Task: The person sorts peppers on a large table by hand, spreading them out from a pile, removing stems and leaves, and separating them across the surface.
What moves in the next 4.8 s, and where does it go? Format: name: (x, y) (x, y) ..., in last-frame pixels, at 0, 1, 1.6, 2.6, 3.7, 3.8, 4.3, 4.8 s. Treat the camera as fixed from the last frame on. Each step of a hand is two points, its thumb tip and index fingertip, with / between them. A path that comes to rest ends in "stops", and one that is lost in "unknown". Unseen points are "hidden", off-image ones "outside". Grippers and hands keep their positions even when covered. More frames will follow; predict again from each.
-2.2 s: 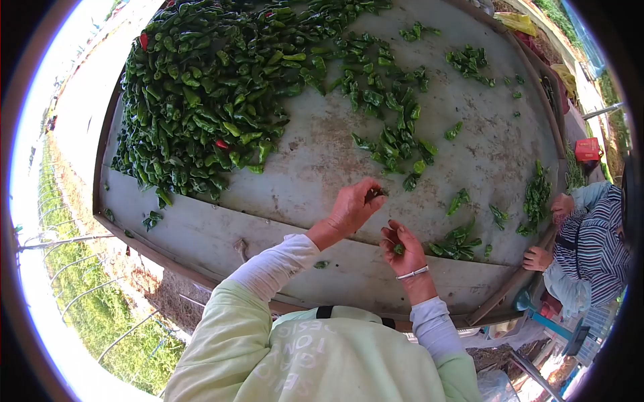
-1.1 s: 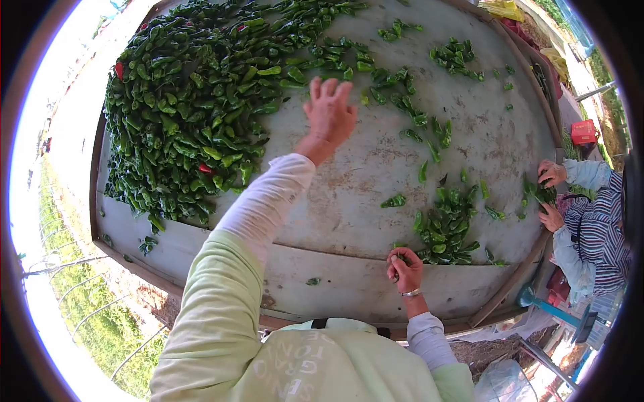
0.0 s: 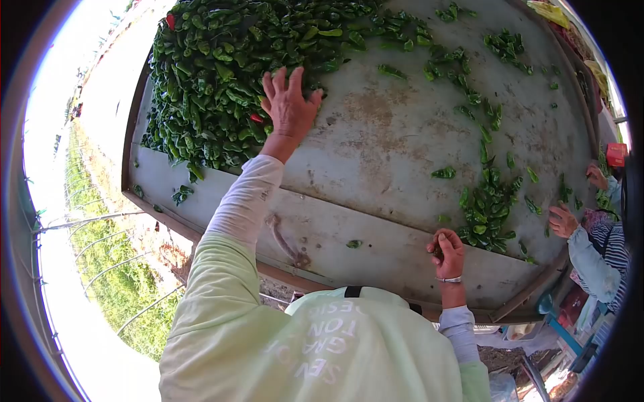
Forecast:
small red pepper: (257, 119) (263, 139) hidden (347, 259) (208, 289) (211, 277) (345, 249) hidden
bunch of pepper scraps and leaves: (439, 251) (437, 253) (438, 253) (391, 259) hidden hidden (456, 241) hidden
left hand: (317, 94)/(301, 71) (291, 162)/(286, 148) (312, 165)/(308, 159) (341, 253)/(341, 249) (202, 276)/(197, 269) (200, 270)/(194, 259) (342, 234)/(344, 206) (384, 278)/(393, 261)
right hand: (443, 236)/(440, 235) (441, 235)/(437, 235) (441, 235)/(438, 235) (383, 247)/(384, 247) (446, 206)/(450, 186) (407, 215)/(408, 192) (452, 226)/(449, 216) (388, 274)/(372, 262)

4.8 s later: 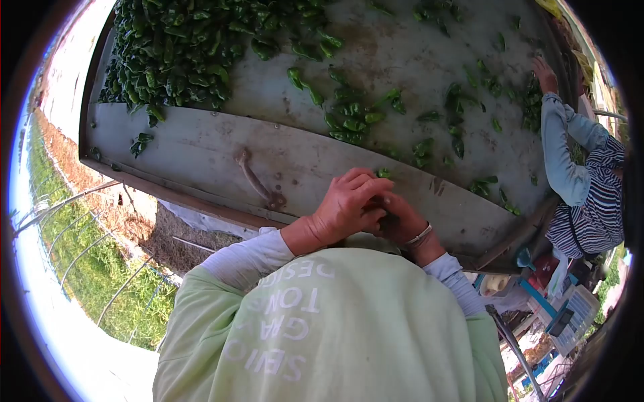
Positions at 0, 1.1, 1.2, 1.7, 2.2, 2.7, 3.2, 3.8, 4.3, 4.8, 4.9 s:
small red pepper: hidden hidden hidden (462, 199) (456, 298) hidden hidden hidden hidden hidden hidden
bunch of pepper scraps and leaves: hidden (438, 179) (441, 185) (453, 214) (450, 303) hidden hidden hidden hidden hidden hidden
dark green pepper: hidden hidden hidden hidden hidden hidden hidden (365, 65) (407, 111) hidden hidden
left hand: (378, 209)/(390, 187) (358, 124)/(354, 100) (354, 123)/(349, 100) (345, 133)/(344, 115) (347, 137)/(349, 120) (283, 48)/(257, 24) (392, 92)/(403, 72) (356, 69)/(361, 56) (398, 104)/(405, 102) (367, 110)/(372, 96) (353, 105)/(360, 92)
right hand: (383, 203)/(363, 192) (432, 178)/(436, 169) (431, 171)/(433, 161) (453, 198)/(452, 195) (466, 301)/(457, 295) (449, 231)/(464, 211) (474, 161)/(478, 143) (424, 161)/(427, 143) (418, 119)/(415, 114) (469, 135)/(459, 130) (467, 138)/(457, 132)

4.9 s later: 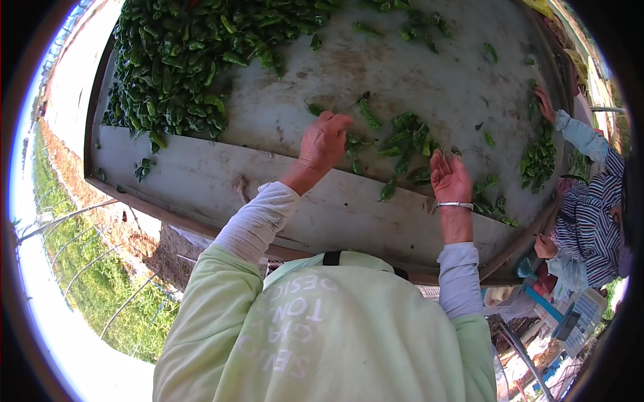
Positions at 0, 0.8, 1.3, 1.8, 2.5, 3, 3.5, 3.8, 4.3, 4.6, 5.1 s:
left hand: (342, 133)/(349, 120) (327, 80)/(332, 72) (355, 103)/(359, 101) (247, 113)/(248, 109) (343, 176)/(331, 118) (479, 150)/(475, 108) (167, 106)/(138, 115) (147, 114)/(134, 119) (205, 82)/(192, 78) (267, 84)/(243, 71) (264, 98)/(252, 80)
right hand: (457, 157)/(447, 152) (441, 190)/(437, 181) (438, 197)/(435, 190) (438, 187)/(449, 175) (412, 226)/(434, 200) (430, 234)/(449, 211) (413, 180)/(429, 162) (411, 182)/(429, 162) (412, 181)/(428, 162) (411, 180)/(427, 162) (380, 146)/(389, 122)

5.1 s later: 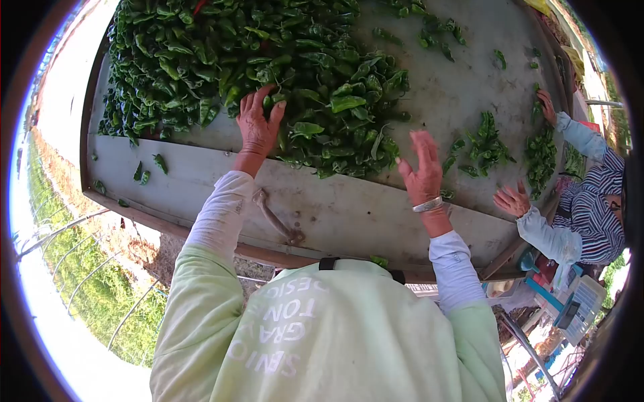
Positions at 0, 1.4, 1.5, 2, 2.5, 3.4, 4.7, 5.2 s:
pale green leaf: (377, 144) (327, 143) (336, 140) (343, 166) hidden hidden hidden hidden
small dark green pepper: hidden hidden hidden hidden (310, 196) (302, 220) (182, 259) hidden
left hand: (286, 106)/(270, 86) (284, 99)/(259, 75) (284, 99)/(259, 75) (301, 168)/(287, 143) (311, 194)/(320, 189) (308, 223)/(310, 221) (178, 250)/(177, 241) (197, 197)/(175, 183)
right hand: (406, 157)/(416, 134) (341, 144)/(345, 140) (353, 145)/(354, 147) (354, 181)/(357, 182) (341, 203)/(344, 183) (334, 225)/(332, 221) (298, 146)/(290, 123) (375, 158)/(364, 142)

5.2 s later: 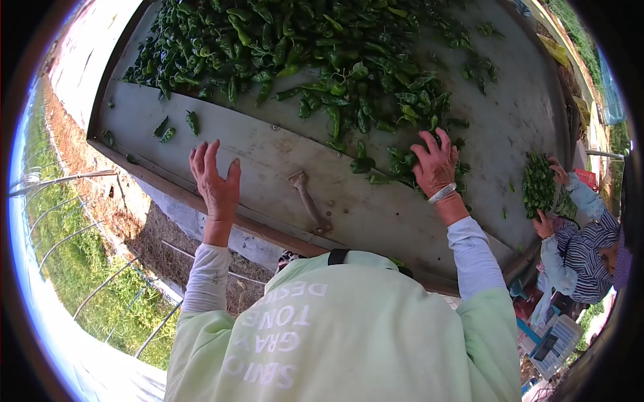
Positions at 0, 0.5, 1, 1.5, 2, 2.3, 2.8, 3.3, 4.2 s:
left hand: (234, 163)/(216, 142) (295, 114)/(279, 89) stops
right hand: (416, 162)/(411, 146) (344, 97)/(348, 82) (360, 131)/(367, 119) (344, 132)/(353, 114) (356, 72)/(358, 65) (348, 70)/(351, 60) (402, 134)/(394, 127) (423, 117)/(428, 110) (464, 130)/(461, 116)

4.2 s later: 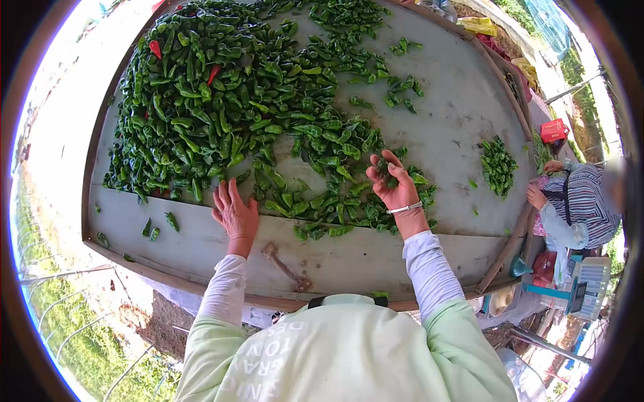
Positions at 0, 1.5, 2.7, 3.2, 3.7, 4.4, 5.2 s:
green pepper with leaf: hidden hidden hidden (374, 173) (348, 219) (443, 206) hidden
right hand: (393, 163)/(388, 150) (414, 145)/(416, 143) (382, 118)/(384, 111) (379, 183)/(380, 185) (355, 229)/(358, 215) (449, 188)/(441, 189) (320, 245)/(320, 237)

